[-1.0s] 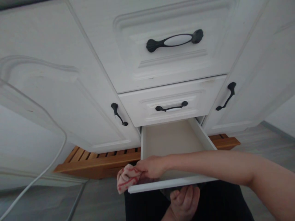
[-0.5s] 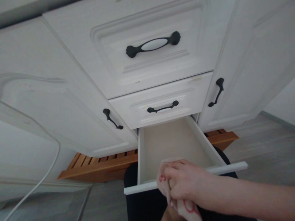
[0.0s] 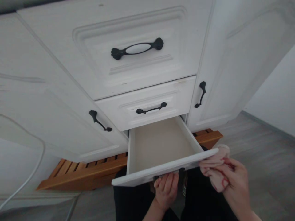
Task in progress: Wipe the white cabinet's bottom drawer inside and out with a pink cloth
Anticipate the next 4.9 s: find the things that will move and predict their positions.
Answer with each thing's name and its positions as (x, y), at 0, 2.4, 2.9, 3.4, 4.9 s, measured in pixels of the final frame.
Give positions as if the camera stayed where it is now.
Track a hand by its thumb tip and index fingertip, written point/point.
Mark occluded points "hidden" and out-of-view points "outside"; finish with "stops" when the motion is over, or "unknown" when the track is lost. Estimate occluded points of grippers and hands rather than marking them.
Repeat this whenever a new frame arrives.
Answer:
pink patterned cloth: (216, 168) (162, 136) (169, 141) (126, 137) (180, 139)
white bottom drawer with black handle: (165, 160) (157, 133) stops
left hand: (172, 180)/(177, 175) (166, 188)/(167, 185) (166, 189)/(168, 187) (165, 189)/(169, 185) (167, 195)/(169, 190)
right hand: (210, 164)/(209, 167) (168, 137)/(160, 131) (172, 143)/(171, 137) (129, 140)/(120, 136) (182, 140)/(175, 139)

